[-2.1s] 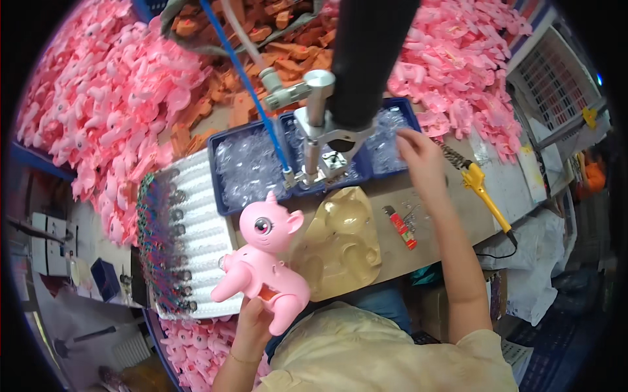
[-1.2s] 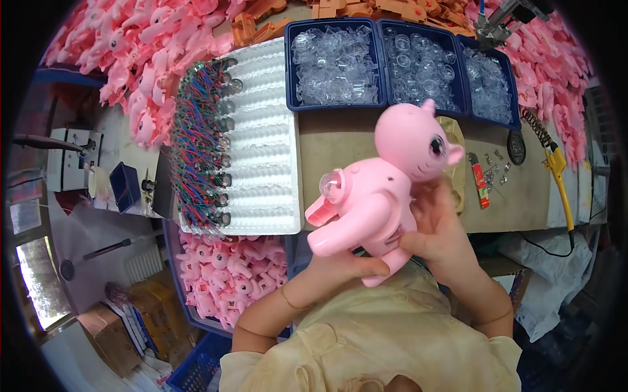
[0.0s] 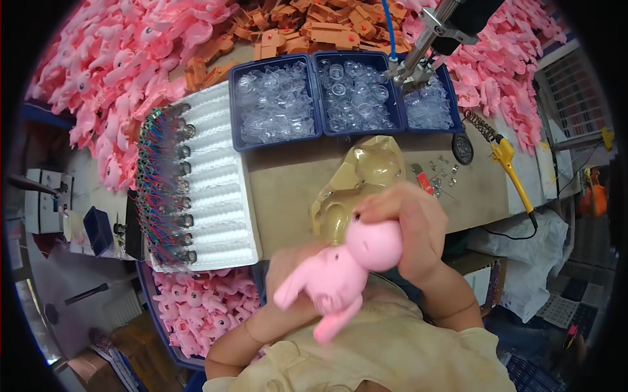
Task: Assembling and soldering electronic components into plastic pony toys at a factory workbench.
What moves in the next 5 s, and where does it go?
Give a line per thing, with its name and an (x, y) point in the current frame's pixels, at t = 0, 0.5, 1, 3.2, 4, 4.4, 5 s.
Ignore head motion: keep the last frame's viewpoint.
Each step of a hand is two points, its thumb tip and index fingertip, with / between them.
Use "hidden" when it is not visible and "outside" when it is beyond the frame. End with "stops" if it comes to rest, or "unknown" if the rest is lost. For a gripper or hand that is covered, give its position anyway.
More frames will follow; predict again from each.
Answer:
assembled pink pony toy: (341, 269) (281, 281) hidden hidden hidden hidden hidden
orange gearbox module: hidden hidden hidden (294, 183) (349, 213) (356, 207) (361, 247)
left hand: (346, 291)/(333, 256) (253, 290)/(272, 269) (197, 310)/(193, 309) (290, 207)/(283, 178) (344, 239)/(333, 210) (351, 236)/(345, 198) (341, 260)/(347, 224)
right hand: (421, 206)/(373, 226) (332, 332)/(294, 213) (392, 218)/(383, 205) (386, 226)/(384, 193) (385, 221)/(383, 204) (378, 205)/(380, 196) (384, 253)/(384, 215)

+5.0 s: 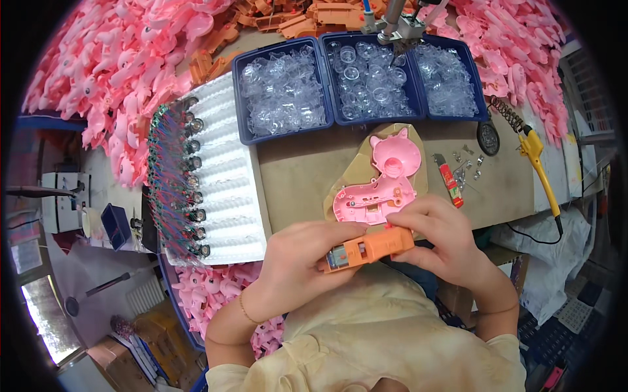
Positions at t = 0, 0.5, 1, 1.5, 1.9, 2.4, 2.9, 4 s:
orange gearbox module: (368, 249) (373, 242) (370, 224) (395, 197) (385, 188) stops
wire harness with speaker and LEDs: hidden hidden hidden hidden (167, 207) (169, 207) (330, 226) (337, 217)
left hand: (350, 257)/(358, 220) (368, 257)/(361, 224) (369, 258)/(360, 206) (395, 225)/(377, 183) (175, 202)/(165, 204) (157, 206)/(155, 194) (288, 240)/(285, 222) (327, 238)/(323, 231)
right hand: (396, 253)/(398, 212) (391, 249)/(389, 212) (393, 218)/(403, 206) (446, 185)/(447, 174) (437, 198)/(438, 207) (399, 237)/(404, 234) (363, 215)/(375, 132) (336, 230)/(342, 229)

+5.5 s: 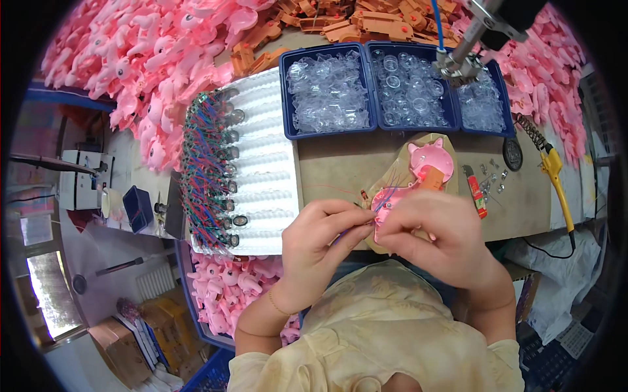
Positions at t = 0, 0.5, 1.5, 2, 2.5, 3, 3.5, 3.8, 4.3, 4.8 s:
wire harness with speaker and LEDs: (373, 211) (319, 190) (362, 209) (360, 209) (361, 209) (361, 209) (361, 209) (361, 208) (361, 207) (361, 203)
yellow soldering iron: (551, 163) (551, 163) (493, 265) (457, 285) (454, 280) (453, 285) (464, 288) (469, 281) (484, 256) (472, 260)
left hand: (359, 227)/(362, 213) (326, 204)/(327, 198) (390, 240)/(395, 231) (392, 235)/(392, 230) unknown
right hand: (386, 234)/(385, 227) (490, 213)/(490, 199) (489, 311)/(526, 267) (450, 327)/(477, 297) (454, 314)/(455, 276) (456, 311)/(451, 279) (460, 322)/(458, 286) (466, 314)/(475, 272) (480, 323)/(508, 270) (468, 310)/(498, 273)

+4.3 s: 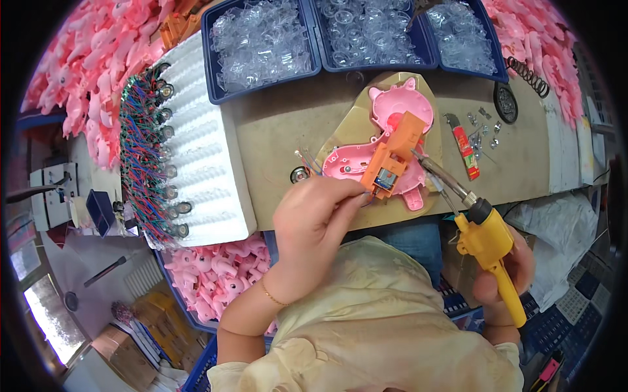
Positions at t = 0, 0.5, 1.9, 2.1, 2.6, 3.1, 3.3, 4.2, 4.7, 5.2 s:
orange gearbox module: (394, 156) (394, 156) (394, 156) (394, 156) (394, 156) (398, 143) (395, 146) (392, 153) stops
wire harness with speaker and LEDs: (313, 172) (312, 167) (325, 194) (325, 194) (326, 176) (321, 182) (320, 181) (319, 174) stops
yellow soldering iron: (485, 238) (468, 248) (502, 229) (505, 228) (512, 225) (473, 162) (458, 162) (470, 252) (461, 258) (450, 264)
left hand: (355, 200)/(356, 188) (367, 197)/(363, 197) (301, 229)/(299, 219) (310, 228)/(301, 214) (313, 181)/(304, 155) (383, 218)/(394, 144) (384, 226)/(399, 175) (366, 208)/(373, 196) (362, 208)/(371, 195) (360, 211)/(371, 196)
right hand: (477, 312)/(512, 247) (462, 298)/(501, 256) (507, 274)/(536, 226) (514, 273)/(538, 224) (501, 275)/(532, 227) (415, 219)/(442, 204) (395, 224)/(426, 207) (461, 301)/(499, 248) (445, 308)/(488, 266) (437, 309)/(466, 280)

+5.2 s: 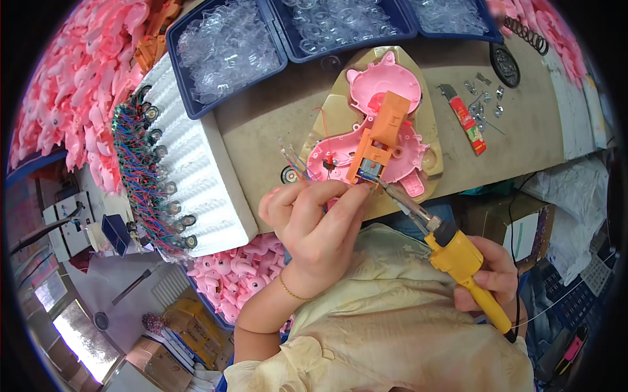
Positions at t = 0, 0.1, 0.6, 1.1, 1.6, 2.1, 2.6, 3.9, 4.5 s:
orange gearbox module: (380, 139) (380, 139) (380, 139) (380, 139) (380, 139) (394, 113) (356, 151) stops
wire harness with speaker and LEDs: (308, 171) (308, 171) (309, 170) (316, 168) (322, 166) (317, 163) (311, 161) (292, 154) (302, 145)
yellow soldering iron: (456, 257) (462, 255) (459, 253) (467, 248) (523, 204) (543, 185) (526, 187) (466, 239) (491, 236)
right hand: (449, 302)/(477, 271) (453, 303)/(482, 264) (453, 297)/(490, 262) (460, 297)/(496, 253) (522, 247)/(539, 205) (544, 219)/(557, 190) (531, 231)/(546, 187) (466, 280)/(471, 229) (468, 285)/(509, 250)

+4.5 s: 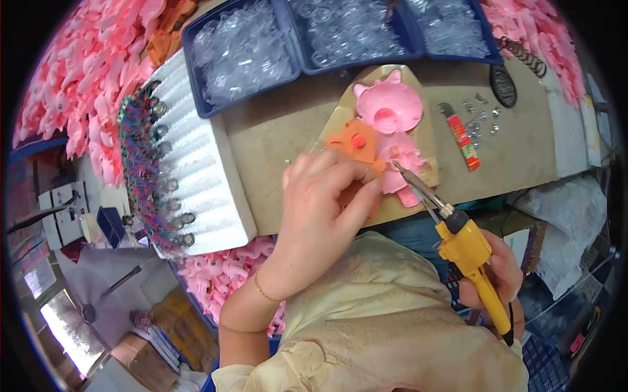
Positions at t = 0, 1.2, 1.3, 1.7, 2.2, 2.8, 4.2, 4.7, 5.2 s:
orange gearbox module: (358, 155) (351, 180) (338, 161) (395, 185) (351, 213) (351, 213) (370, 187) (352, 226) (352, 225)
wire harness with speaker and LEDs: (296, 161) (297, 198) (266, 198) (323, 152) (317, 151) (323, 136) (336, 121) (331, 142) (330, 130)
yellow soldering iron: (465, 248) (548, 102) stops
left hand: (369, 190)/(362, 188) (300, 209)/(291, 202) (271, 191)/(267, 183) (321, 197)/(318, 176) (317, 209)/(310, 197) (316, 221)/(315, 195) (328, 139)/(317, 130) (331, 149)/(324, 147) (341, 138)/(336, 130)
right hand: (445, 293)/(483, 261) (351, 160)/(348, 149) (356, 138)/(354, 125) (432, 181)/(433, 162) (346, 210)/(331, 190) (352, 195)/(345, 194) (399, 172)/(397, 156) (387, 242)/(393, 226) (364, 137)/(357, 125)

